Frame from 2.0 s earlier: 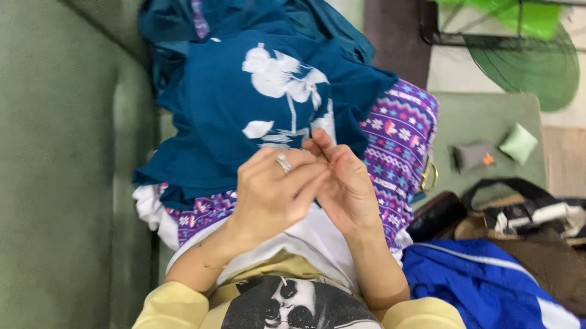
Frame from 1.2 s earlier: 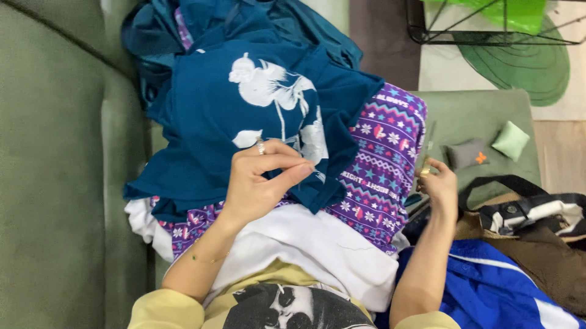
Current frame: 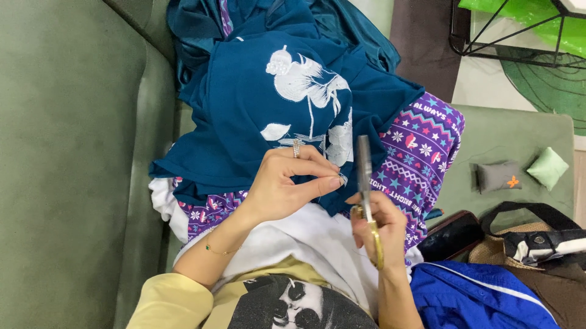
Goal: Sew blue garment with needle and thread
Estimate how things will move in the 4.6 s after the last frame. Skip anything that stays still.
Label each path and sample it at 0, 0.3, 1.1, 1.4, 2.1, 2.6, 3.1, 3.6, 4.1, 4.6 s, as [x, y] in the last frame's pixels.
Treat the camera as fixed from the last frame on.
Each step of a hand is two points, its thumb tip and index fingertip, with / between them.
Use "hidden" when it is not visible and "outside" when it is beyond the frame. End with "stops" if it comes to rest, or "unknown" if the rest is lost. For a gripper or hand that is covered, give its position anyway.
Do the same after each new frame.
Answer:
gold-handled scissors: [368, 205] [459, 186] [423, 206] stops
sewing needle with thin dark thread: [342, 176] [340, 174] [309, 172] [298, 171] [277, 181] [261, 174] [281, 189] [276, 189] stops
left hand: [340, 181]/[341, 179] [335, 180]/[338, 174] [312, 179]/[313, 180] [293, 185]/[292, 173] [272, 182]/[273, 190] [251, 173]/[253, 162] [280, 194]/[274, 186] [281, 195]/[276, 192] stops
right hand: [360, 218]/[353, 202] [446, 179]/[459, 183] [311, 175]/[316, 172] [304, 163]/[299, 176] [281, 186]/[284, 178] [286, 184]/[291, 185] [284, 191]/[291, 187] [271, 198]/[280, 197] [269, 199]/[277, 199] [268, 201]/[275, 200]

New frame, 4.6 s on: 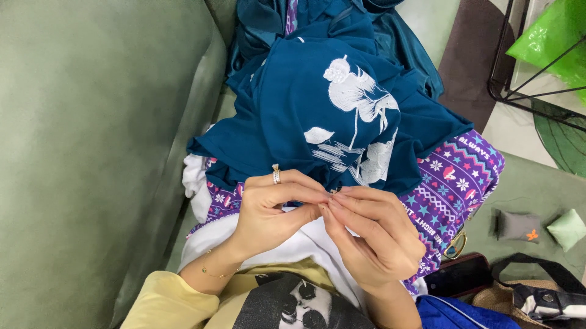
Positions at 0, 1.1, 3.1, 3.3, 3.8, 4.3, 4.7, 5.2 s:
sewing needle with thin dark thread: [331, 195] [331, 196] [322, 189] [321, 186] [321, 184] [322, 186] [326, 191] [321, 191]
left hand: [330, 204]/[327, 200] [330, 203]/[329, 204] [319, 193]/[312, 190] [319, 189]/[318, 184] [319, 186]/[318, 181] [323, 188]/[316, 183] [325, 192]/[320, 187] [323, 193]/[319, 189]
right hand: [321, 205]/[332, 207] [322, 207]/[334, 209] outside [415, 324]/outside unknown

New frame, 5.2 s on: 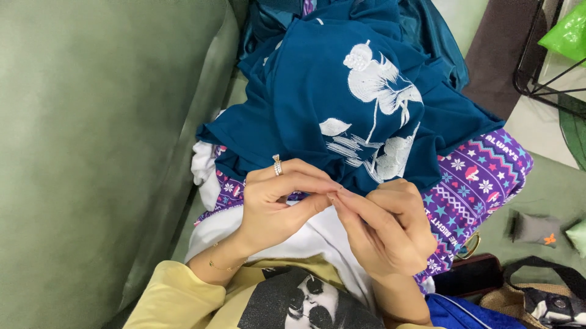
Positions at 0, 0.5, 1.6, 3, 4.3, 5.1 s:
sewing needle with thin dark thread: [337, 190] [338, 189] [338, 192] [345, 192] [354, 156] [398, 169]
left hand: [338, 192]/[335, 189] [339, 196]/[334, 192] [339, 196]/[334, 196] [343, 194]/[339, 191] [322, 173]/[321, 160] [266, 121]/[275, 101]
right hand: [338, 195]/[347, 193] [331, 199]/[345, 202] [330, 199]/[343, 204] [354, 190]/[345, 174] [378, 163]/[357, 159] [409, 170]/[414, 164]

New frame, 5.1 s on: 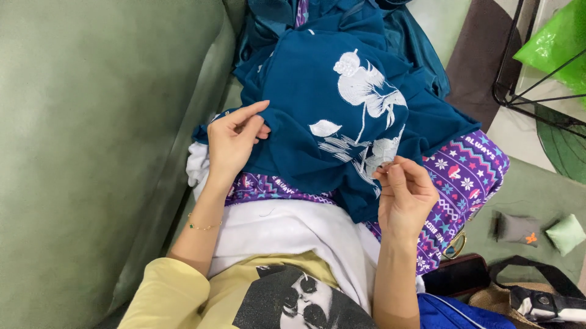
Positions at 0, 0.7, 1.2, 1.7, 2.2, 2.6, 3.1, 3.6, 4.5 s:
teal-blue garment with white flower embroidery: [336, 99] [327, 93] [312, 79] [312, 75] stops
sewing needle with thin dark thread: [383, 165] [288, 147] [264, 140] [265, 141] [266, 142] [271, 147] stops
left hand: [258, 120]/[267, 101] [249, 126]/[239, 107] [260, 145]/[252, 121] [263, 147]/[254, 120] [266, 149]/[259, 125] [270, 151]/[262, 124] [272, 156]/[263, 123] [265, 146]/[258, 120] [268, 151]/[259, 122]
right hand: [393, 166]/[398, 161] [291, 152]/[291, 143] [273, 151]/[267, 138] [279, 153]/[269, 142] [276, 153]/[269, 143] [275, 156]/[275, 146] [274, 153]/[274, 147] [282, 152]/[280, 144] [280, 152]/[277, 148]

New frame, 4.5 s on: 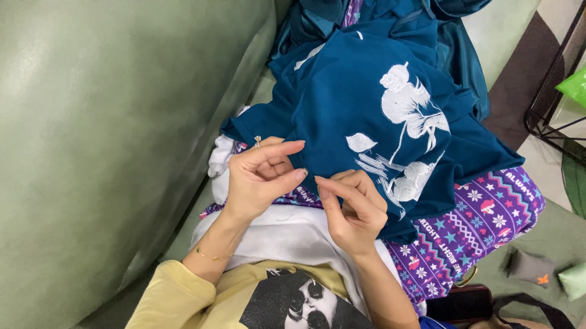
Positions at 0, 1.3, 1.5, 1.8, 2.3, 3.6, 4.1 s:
left hand: [305, 176]/[300, 144] [300, 173]/[292, 139] [298, 172]/[290, 138] [300, 173]/[291, 140] [303, 177]/[296, 143] [300, 168]/[292, 150] [303, 171]/[296, 149]

